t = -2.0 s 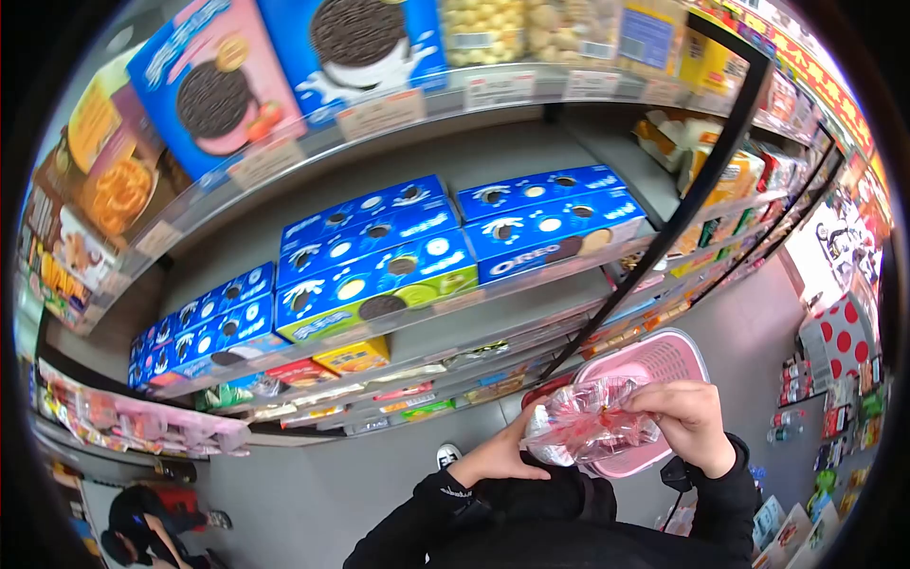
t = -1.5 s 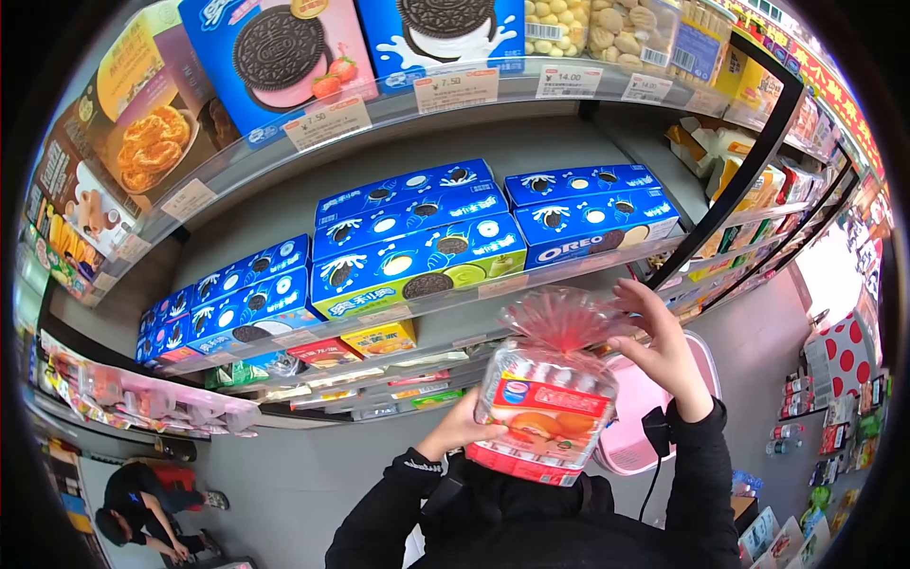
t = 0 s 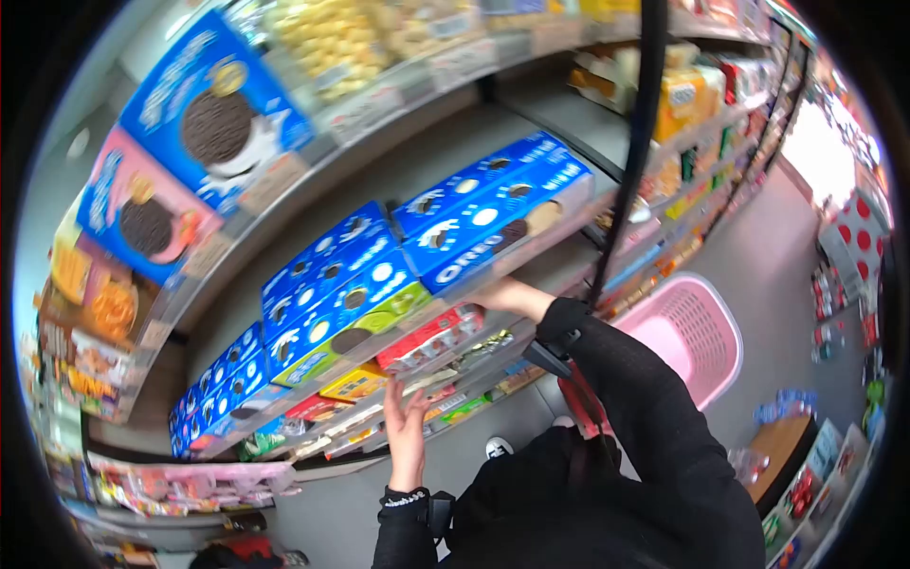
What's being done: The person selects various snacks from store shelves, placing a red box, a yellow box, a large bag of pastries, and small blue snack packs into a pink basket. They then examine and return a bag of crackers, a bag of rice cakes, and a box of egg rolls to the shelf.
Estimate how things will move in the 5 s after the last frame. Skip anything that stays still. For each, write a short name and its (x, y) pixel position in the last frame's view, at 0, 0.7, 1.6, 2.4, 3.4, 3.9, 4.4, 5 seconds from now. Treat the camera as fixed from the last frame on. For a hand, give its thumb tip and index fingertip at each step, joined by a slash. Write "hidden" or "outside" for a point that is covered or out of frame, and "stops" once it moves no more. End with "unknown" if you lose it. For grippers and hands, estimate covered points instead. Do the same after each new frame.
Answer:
small blue snack pack: (610, 384) (610, 384) (606, 378) (641, 346) (510, 287) (516, 282) stops
left hand: (418, 406)/(390, 378) (534, 392)/(539, 385) (536, 419)/(540, 409) (585, 380)/(588, 370) (513, 302)/(508, 283) (554, 372)/(559, 360) (552, 402)/(558, 392) (562, 399)/(569, 389)
right hand: (455, 298)/(454, 286) (644, 375)/(646, 372) (601, 395)/(608, 381) (654, 348)/(642, 325) (519, 281)/(513, 266) (637, 342)/(638, 337) (625, 378)/(632, 369) (638, 374)/(642, 377)

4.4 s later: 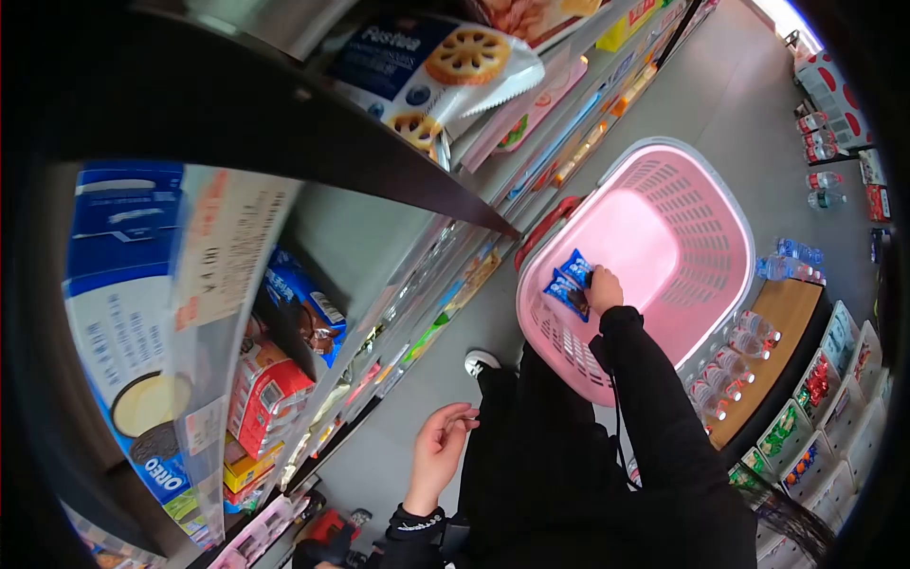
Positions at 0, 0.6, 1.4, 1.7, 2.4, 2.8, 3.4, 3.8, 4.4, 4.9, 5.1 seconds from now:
small blue snack pack: (579, 272) (593, 295) (316, 298) (331, 271) (337, 276) stops
small blue snack pack: (566, 294) (566, 294) hidden hidden (564, 288) (564, 284) (452, 341) (368, 278) (382, 217) stops
left hand: (463, 425)/(468, 406) (471, 429)/(479, 409) (294, 365)/(283, 306) (293, 370)/(278, 314) (465, 416)/(469, 396) (454, 426)/(458, 403) (418, 428)/(398, 366) (297, 287)/(295, 246) (381, 454)/(380, 418) (350, 507)/(350, 486) (340, 521)/(338, 503)
right hand: (588, 290)/(595, 275) (601, 307)/(609, 303) (310, 297)/(306, 248) (359, 308)/(346, 267) (571, 313)/(578, 301) (568, 305)/(578, 293) (484, 416)/(469, 347) (330, 242)/(324, 177) (441, 447)/(407, 405) (433, 481)/(414, 456) (395, 510)/(377, 491)

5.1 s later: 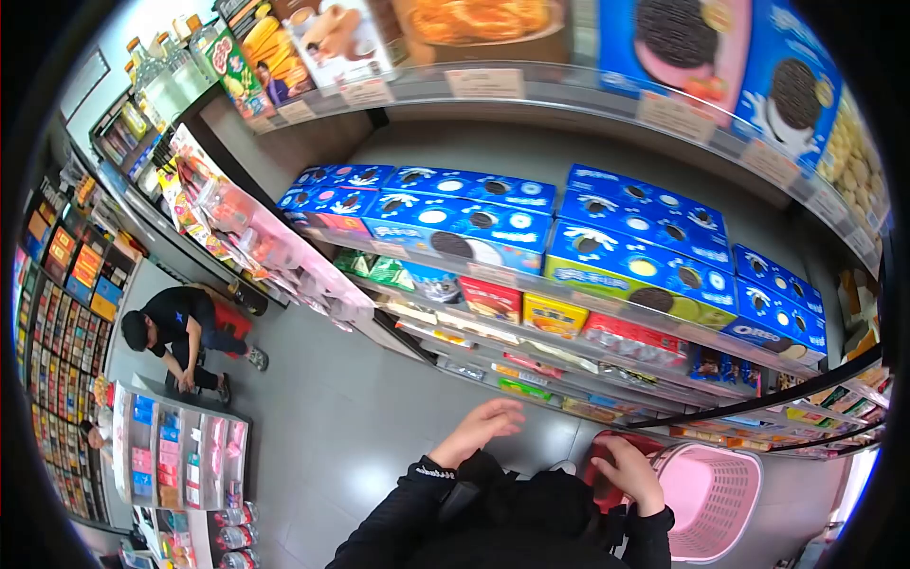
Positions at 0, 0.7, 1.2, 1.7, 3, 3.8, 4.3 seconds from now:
bag of soda crackers: (444, 334) (444, 334) (444, 334) (446, 332) (451, 364) (471, 415) (637, 466)
left hand: (509, 418)/(520, 407) (379, 363)/(389, 359) (369, 364)/(379, 360) (375, 362)/(386, 358) (404, 338)/(414, 332) (455, 440)/(462, 424) (620, 493)/(628, 459)
right hand: (597, 462)/(601, 441) (422, 325)/(431, 327) (431, 317)/(432, 324) (432, 315)/(434, 319) (445, 348)/(460, 341) (504, 456)/(509, 424) (650, 528)/(668, 485)

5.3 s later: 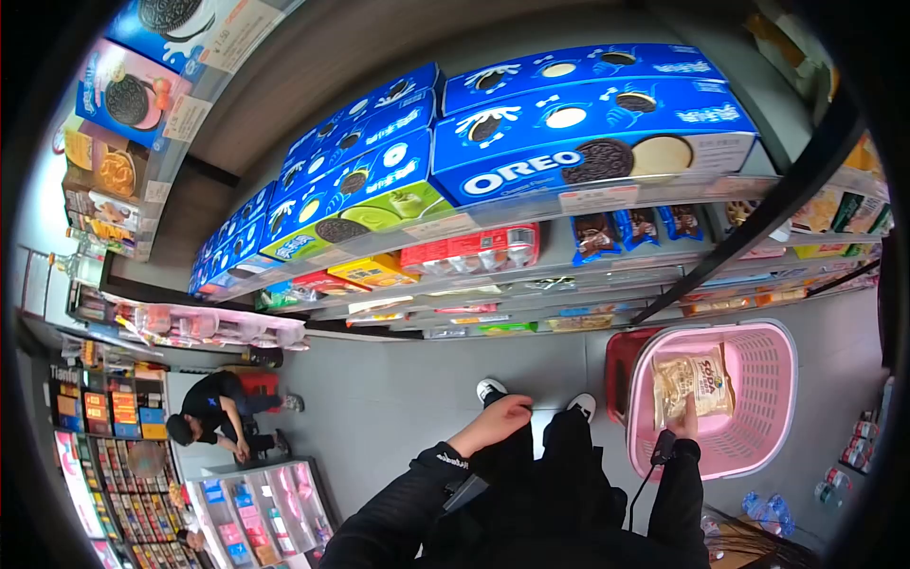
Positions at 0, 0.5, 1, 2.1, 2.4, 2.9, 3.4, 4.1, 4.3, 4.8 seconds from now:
bag of soda crackers: (377, 303) (377, 303) (377, 303) (359, 323) (351, 330) (340, 350) (359, 385) (668, 459) (703, 445) (701, 389)
left hand: (526, 416)/(531, 401) (513, 414)/(520, 403) (430, 363)/(440, 354) (326, 303)/(335, 310) (326, 320)/(339, 320) (330, 380)/(340, 366) (365, 431)/(372, 406) (612, 462)/(633, 424) (635, 401)/(632, 374) (470, 402)/(478, 395)
right hand: (690, 392)/(681, 394) (682, 413)/(679, 420) (593, 385)/(594, 370) (376, 309)/(391, 301) (362, 318)/(384, 312) (354, 365)/(371, 351) (384, 409)/(390, 381) (674, 498)/(683, 463) (712, 474)/(714, 453) (695, 391)/(694, 386)

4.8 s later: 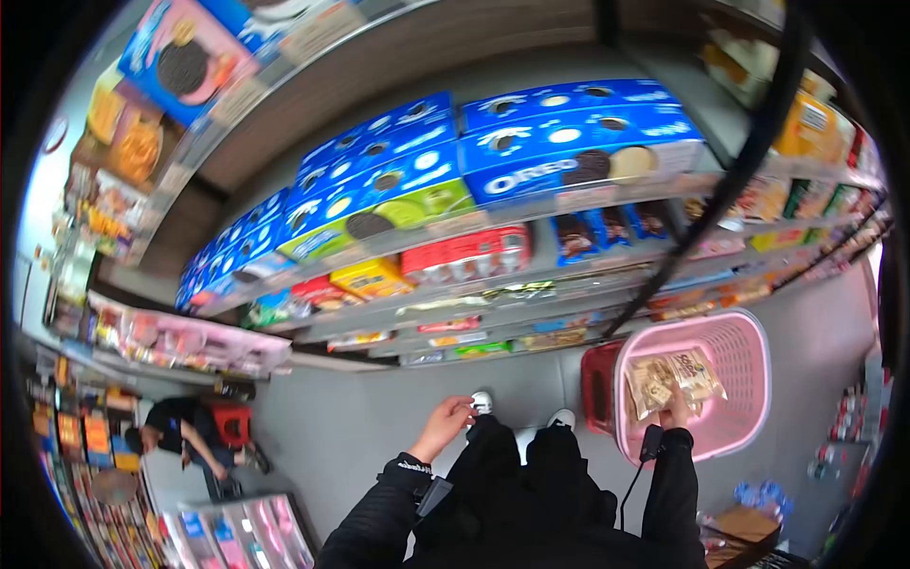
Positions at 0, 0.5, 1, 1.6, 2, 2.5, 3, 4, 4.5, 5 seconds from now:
bag of soda crackers: hidden hidden hidden (408, 322) (378, 335) (358, 357) (400, 384) (709, 407) (686, 383) (682, 377)
left hand: (467, 406)/(474, 399) (460, 401)/(467, 395) (387, 339)/(395, 331) (371, 321)/(389, 328) (360, 326)/(380, 320) (326, 372)/(344, 364) (353, 393)/(372, 385) (678, 408)/(686, 407) (587, 412)/(598, 415) (521, 397)/(528, 397)
right hand: (674, 382)/(672, 379) (676, 389)/(692, 383) (481, 326)/(490, 303) (422, 314)/(425, 306) (387, 355)/(394, 358) (420, 348)/(443, 337) (448, 381)/(450, 386) (734, 433)/(727, 415) (703, 390)/(701, 384) (709, 393)/(717, 392)

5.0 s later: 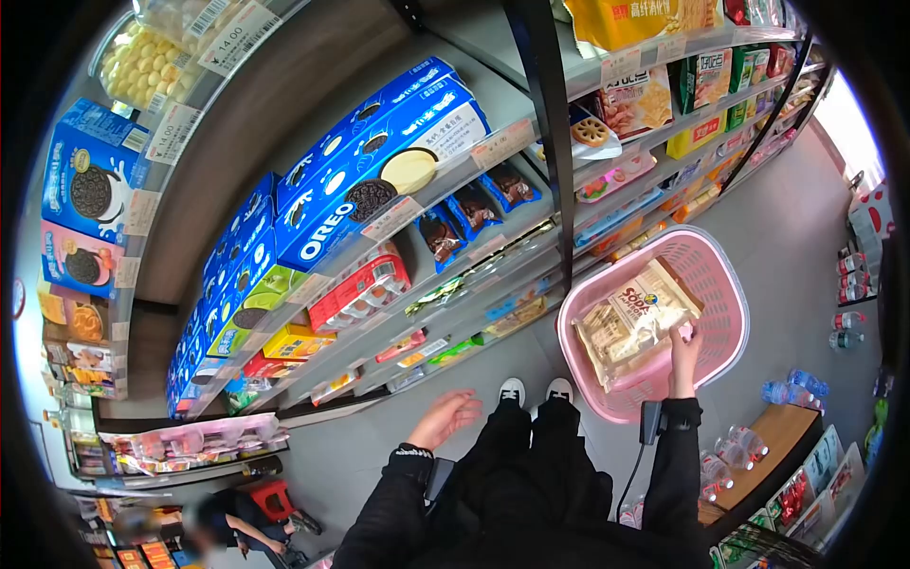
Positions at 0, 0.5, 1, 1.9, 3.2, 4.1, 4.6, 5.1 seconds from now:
orange and green rice cracker pack: (438, 294) (438, 294) (438, 302) (417, 359) (625, 303) (629, 296) stops
red bag of round rice cakes: hidden hidden hidden hidden hidden (499, 259) (483, 330) (557, 378)
left hand: (465, 398)/(475, 395) (418, 360)/(427, 349) (384, 376)/(398, 371) (385, 395)/(400, 381) (469, 361)/(483, 357) (424, 331)/(445, 330) (444, 330)/(454, 322) (513, 381)/(530, 358)
right hand: (670, 327)/(682, 321) (473, 325)/(479, 312) (443, 299)/(446, 304) (444, 397)/(450, 389) (630, 324)/(642, 335) (480, 271)/(479, 273) (509, 384)/(507, 377) (613, 408)/(591, 388)

